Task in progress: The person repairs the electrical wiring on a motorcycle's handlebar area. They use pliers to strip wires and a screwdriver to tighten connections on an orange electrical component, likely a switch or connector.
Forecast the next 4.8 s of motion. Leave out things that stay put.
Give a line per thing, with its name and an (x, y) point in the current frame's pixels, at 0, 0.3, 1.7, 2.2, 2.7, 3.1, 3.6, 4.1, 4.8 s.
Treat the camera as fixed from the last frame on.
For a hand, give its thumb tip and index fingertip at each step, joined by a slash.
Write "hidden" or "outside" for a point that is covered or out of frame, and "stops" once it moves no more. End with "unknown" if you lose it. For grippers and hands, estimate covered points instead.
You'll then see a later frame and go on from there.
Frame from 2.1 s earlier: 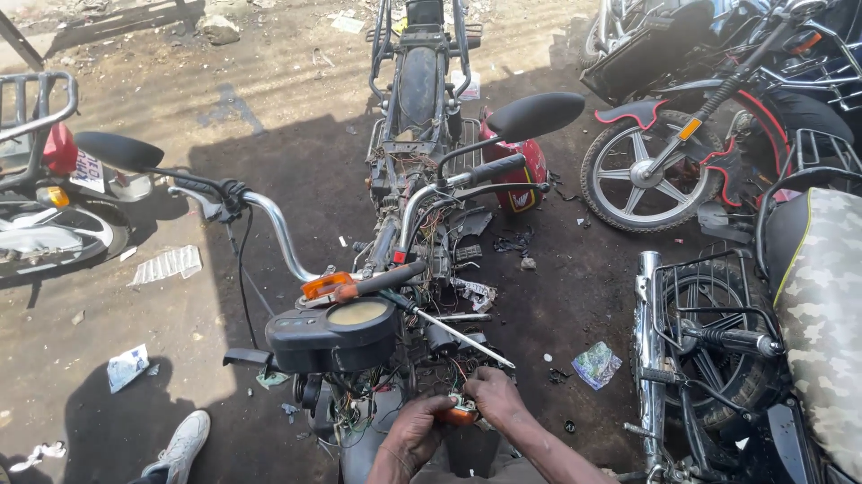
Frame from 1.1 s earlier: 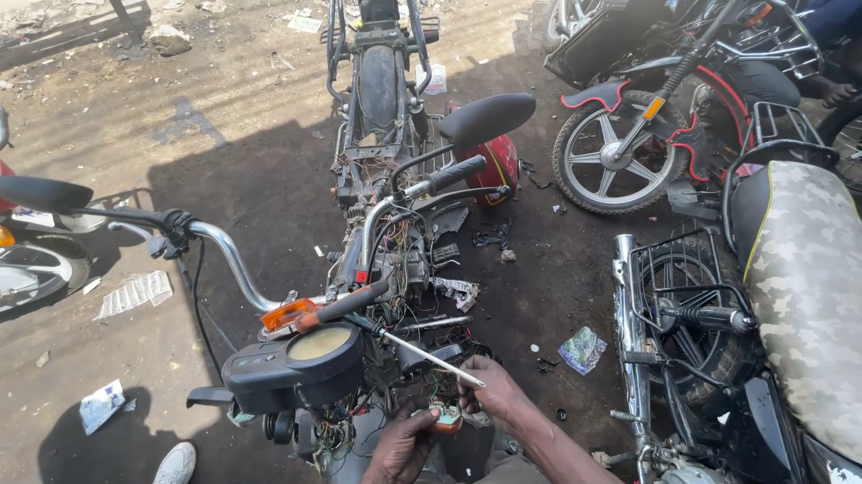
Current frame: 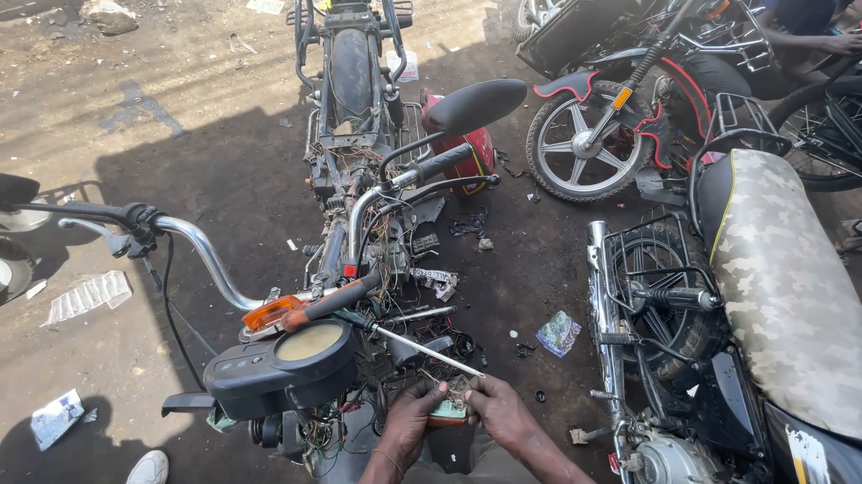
left hand: (446, 385)/(444, 391) (446, 384)/(447, 389) (445, 388)/(446, 389) (443, 390)/(442, 390) (447, 408)/(440, 399) (450, 404)/(437, 392) (450, 383)/(444, 383) stops
right hand: (467, 395)/(467, 401) (458, 397)/(451, 401) (453, 378)/(461, 398) (462, 368)/(472, 385) (462, 389)/(470, 399) (461, 393)/(467, 405) (461, 396)/(461, 397) (469, 395)/(468, 401) (461, 394)/(465, 399)

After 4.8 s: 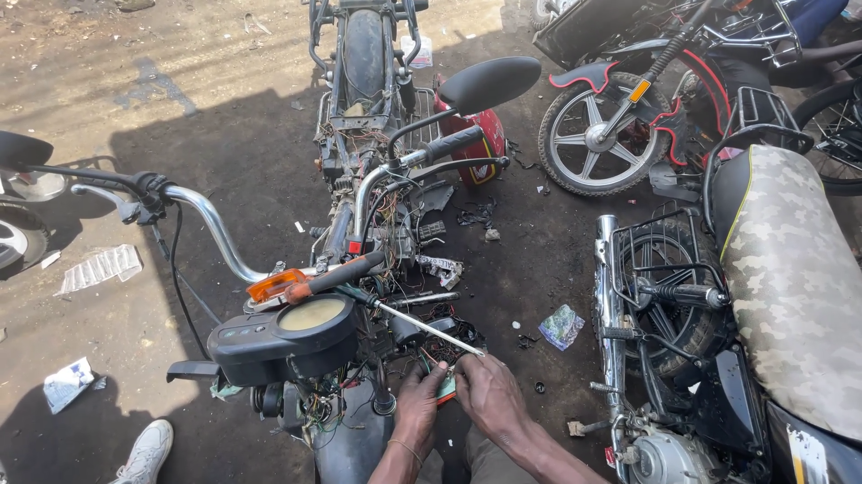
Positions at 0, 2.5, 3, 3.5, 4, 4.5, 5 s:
orange turn signal lamp: (446, 387) hidden (417, 399) (421, 398) stops

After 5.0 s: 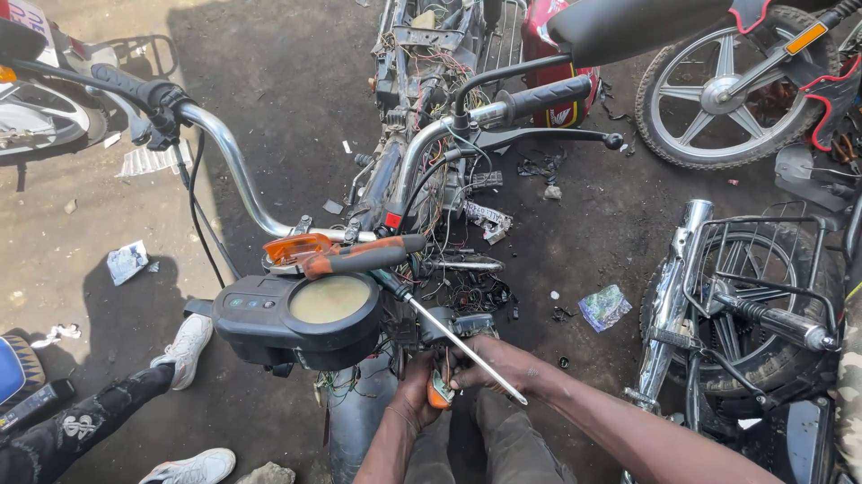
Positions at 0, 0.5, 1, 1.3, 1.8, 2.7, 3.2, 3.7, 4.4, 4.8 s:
orange turn signal lamp: (439, 391) (441, 374) (451, 384) (446, 384) (443, 395) (443, 397) (441, 392) (440, 386) (442, 390) (437, 383)
left hand: (441, 351)/(451, 357) (429, 363)/(443, 352) (451, 376)/(459, 369) (447, 372)/(452, 368) (467, 404)/(437, 377) (462, 401)/(428, 377) (456, 410)/(454, 370) (459, 397)/(424, 363) (455, 404)/(418, 366) (456, 406)/(432, 359)
right hand: (449, 386)/(450, 382) (450, 366)/(447, 365) (465, 371)/(457, 370) (454, 370)/(454, 365) (458, 378)/(461, 382) (453, 380)/(461, 384) (447, 378)/(449, 380) (464, 370)/(463, 372) (449, 378)/(458, 381) (461, 377)/(468, 378)

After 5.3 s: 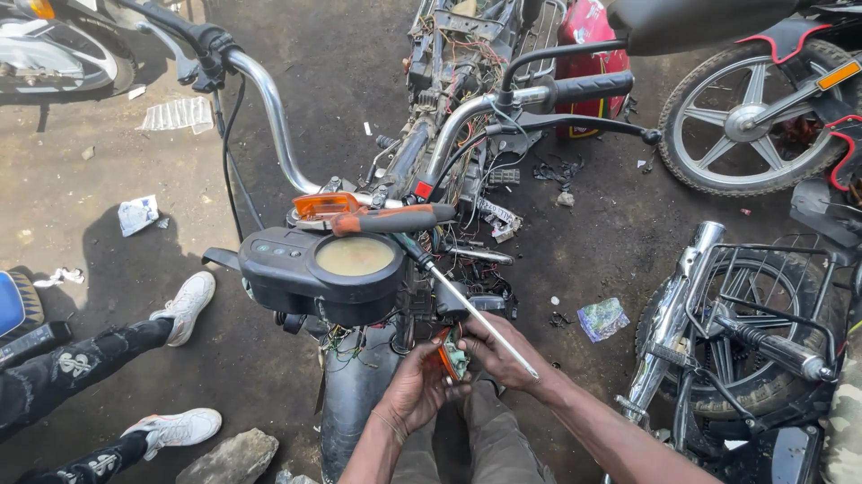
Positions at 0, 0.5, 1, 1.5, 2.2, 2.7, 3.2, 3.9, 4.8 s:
orange turn signal lamp: (453, 359) (449, 362) (473, 330) (484, 316) (480, 314) stops
black electrical tape roll: hidden (291, 315) (291, 315) (291, 315) (291, 315) (291, 315) (291, 315) (285, 306) (456, 452)
left hand: (438, 339)/(462, 339) (458, 375)/(432, 348) (450, 328)/(456, 321) (463, 318)/(455, 307) (471, 308)/(472, 305) (471, 318)/(463, 303) (475, 330)/(463, 307) (300, 318)/(275, 294) (464, 456)/(467, 442)
right hand: (458, 340)/(468, 342) (477, 360)/(469, 345) (483, 341)/(493, 318) (493, 322)/(508, 310) (487, 319)/(490, 280) (482, 328)/(485, 285) (491, 328)/(488, 285) (481, 390)/(494, 363) outside/(478, 467)

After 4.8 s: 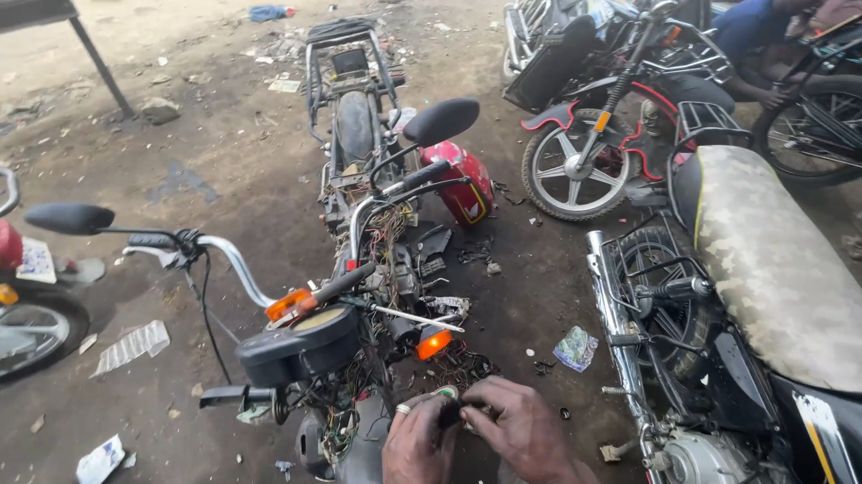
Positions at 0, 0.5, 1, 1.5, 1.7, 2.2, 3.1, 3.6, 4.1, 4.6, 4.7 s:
black electrical tape roll: (446, 407) (442, 417) (445, 432) (464, 397) (489, 359) (467, 300) (489, 313) (472, 321) (469, 346) (471, 356) (459, 351)
left hand: (457, 416)/(451, 399) (451, 424)/(456, 413) (453, 448)/(448, 421) (458, 401)/(454, 389) (443, 374)/(426, 374) (424, 365)/(409, 380) (401, 369)/(363, 379) (382, 389)/(363, 377) (447, 372)/(458, 369) (448, 373)/(452, 378) (436, 372)/(441, 378)
right hand: (464, 410)/(461, 403) (461, 426)/(457, 427) (478, 434)/(475, 431) (467, 406)/(466, 397) (484, 367)/(494, 368) (462, 308)/(461, 306) (484, 313)/(482, 314) (469, 326)/(469, 325) (466, 352)/(457, 353) (465, 370)/(462, 369) (448, 352)/(465, 361)

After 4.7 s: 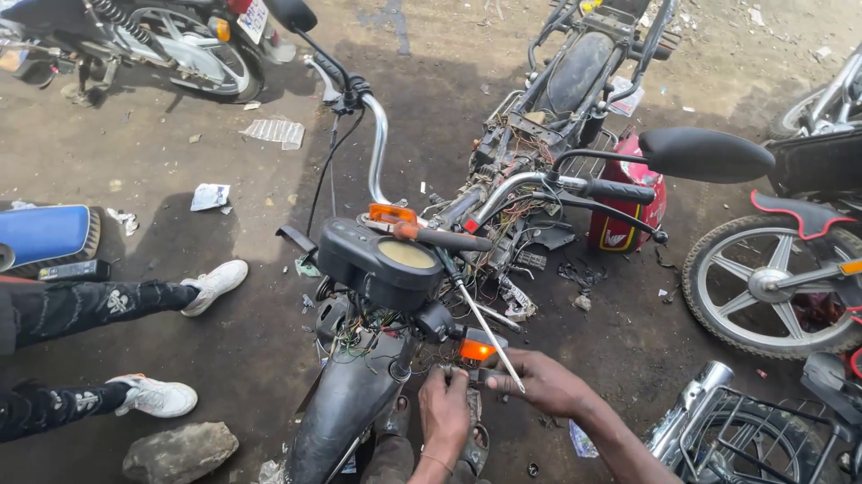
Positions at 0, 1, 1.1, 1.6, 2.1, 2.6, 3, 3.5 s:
black electrical tape roll: (494, 378) (490, 330) (489, 329) (480, 333) (493, 335) (492, 327) hidden hidden
left hand: (459, 373)/(459, 380) (456, 340)/(453, 347) (458, 338)/(455, 342) (459, 340)/(462, 332) (457, 341)/(467, 339) (457, 341)/(470, 333) (460, 329)/(466, 325) (453, 336)/(466, 329)
right hand: (485, 380)/(493, 396) (471, 325)/(500, 341) (480, 331)/(487, 333) (471, 330)/(496, 332) (486, 359)/(499, 341) (472, 338)/(499, 339) (476, 323)/(502, 344) (513, 349)/(521, 357)

